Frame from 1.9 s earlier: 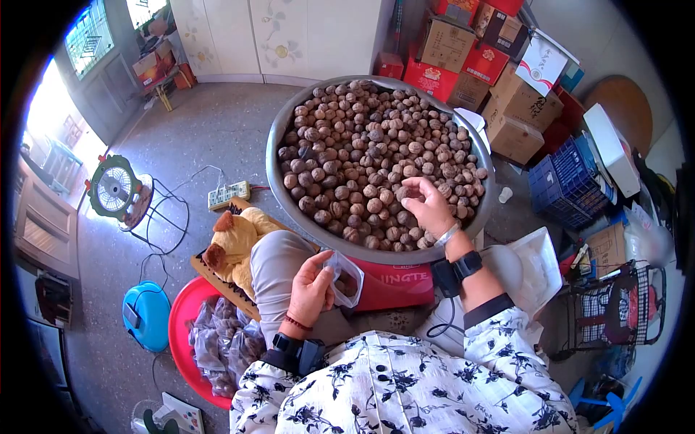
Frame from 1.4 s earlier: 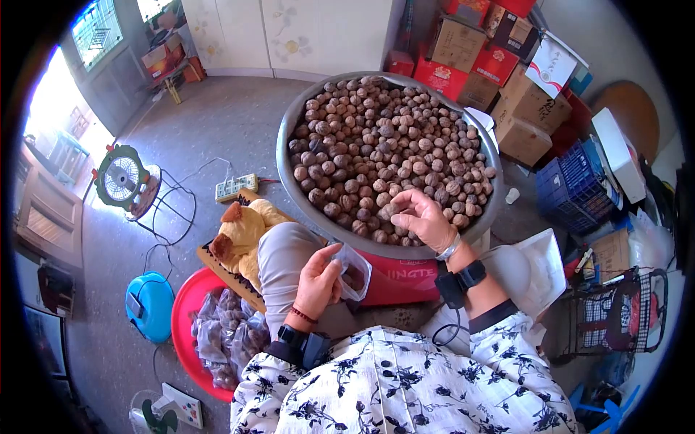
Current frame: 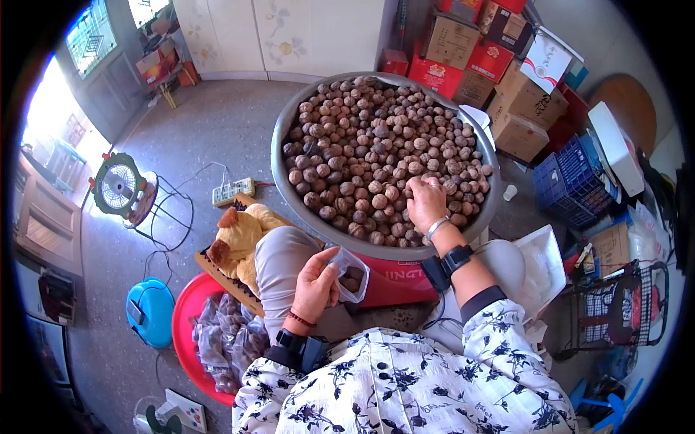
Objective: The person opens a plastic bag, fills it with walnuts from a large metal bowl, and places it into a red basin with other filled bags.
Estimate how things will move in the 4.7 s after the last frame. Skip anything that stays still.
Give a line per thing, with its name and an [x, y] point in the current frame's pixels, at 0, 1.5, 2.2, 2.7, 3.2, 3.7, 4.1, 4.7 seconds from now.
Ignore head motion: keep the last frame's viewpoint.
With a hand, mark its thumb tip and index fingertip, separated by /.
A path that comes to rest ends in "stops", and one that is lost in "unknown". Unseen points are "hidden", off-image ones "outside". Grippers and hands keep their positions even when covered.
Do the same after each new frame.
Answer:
brown walnut: hidden hidden [389, 206] [360, 244] hidden hidden hidden hidden
brown walnut: hidden hidden hidden hidden hidden [381, 199] [380, 206] [360, 248]
right hand: [411, 198]/[408, 185] [401, 195]/[402, 184] [390, 209]/[393, 195] [364, 251]/[364, 232] [379, 218]/[382, 208] [379, 204]/[385, 192] [384, 210]/[381, 197] [367, 254]/[363, 234]

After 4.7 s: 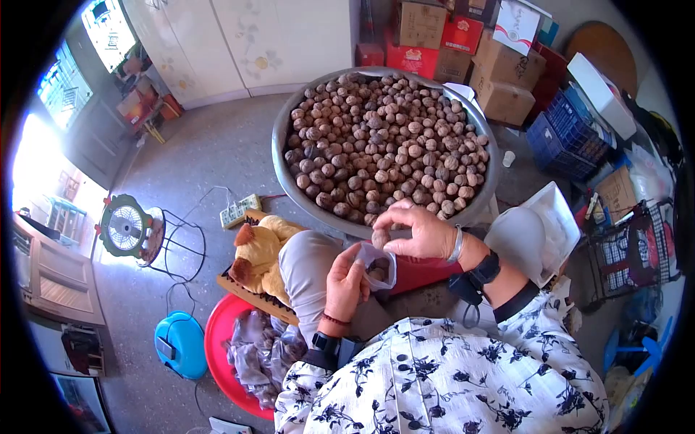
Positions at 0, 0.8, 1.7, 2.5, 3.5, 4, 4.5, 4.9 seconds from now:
brown walnut: hidden hidden hidden hidden [375, 236] [385, 266] hidden hidden
left hand: [360, 257]/[360, 244] [361, 258]/[360, 245] [360, 257]/[360, 244] [360, 257]/[360, 244] [360, 257]/[360, 243] [361, 257]/[359, 243] [368, 270]/[358, 248] [365, 249]/[360, 251]
right hand: [389, 243]/[381, 224] [381, 210]/[370, 197] [387, 226]/[382, 213] [380, 220]/[370, 210] [384, 242]/[380, 223] [400, 276]/[397, 273] [409, 262]/[403, 264] [409, 254]/[405, 252]

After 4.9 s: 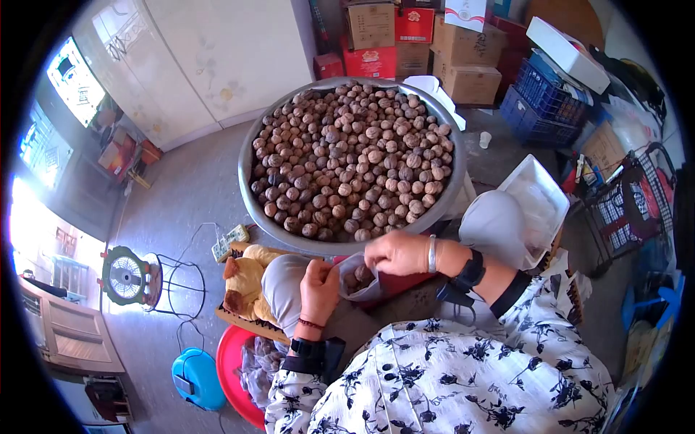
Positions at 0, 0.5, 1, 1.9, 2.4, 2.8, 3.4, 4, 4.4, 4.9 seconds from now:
brown walnut: hidden hidden hidden hidden [318, 232] [331, 244] hidden hidden hidden hidden
brown walnut: hidden hidden hidden hidden hidden hidden hidden [291, 225] [307, 224] [337, 254]
right hand: [378, 264]/[374, 262] [413, 206]/[416, 198] [370, 241]/[366, 229] [317, 230]/[308, 217] [318, 232]/[317, 222] [337, 242]/[331, 235] [328, 232]/[328, 223] [297, 226]/[286, 214] [315, 229]/[304, 213] [348, 260]/[337, 239]

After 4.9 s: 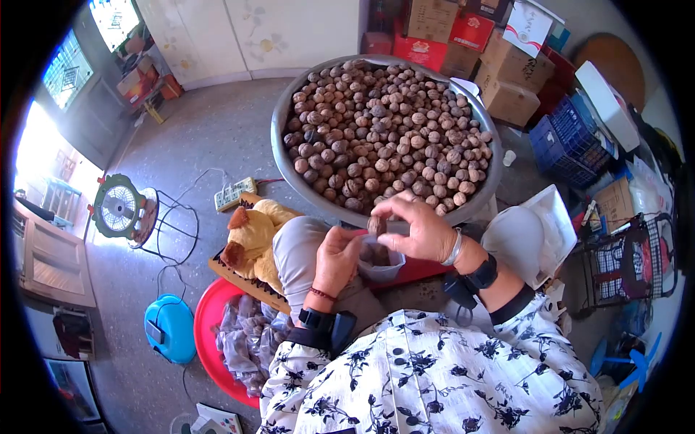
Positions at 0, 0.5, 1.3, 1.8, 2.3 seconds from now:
brown walnut: hidden hidden [420, 187] [398, 225] hidden
right hand: [386, 234]/[380, 210] [420, 196]/[421, 186] [421, 190]/[422, 177] [407, 231]/[399, 213] [414, 215]/[413, 207]

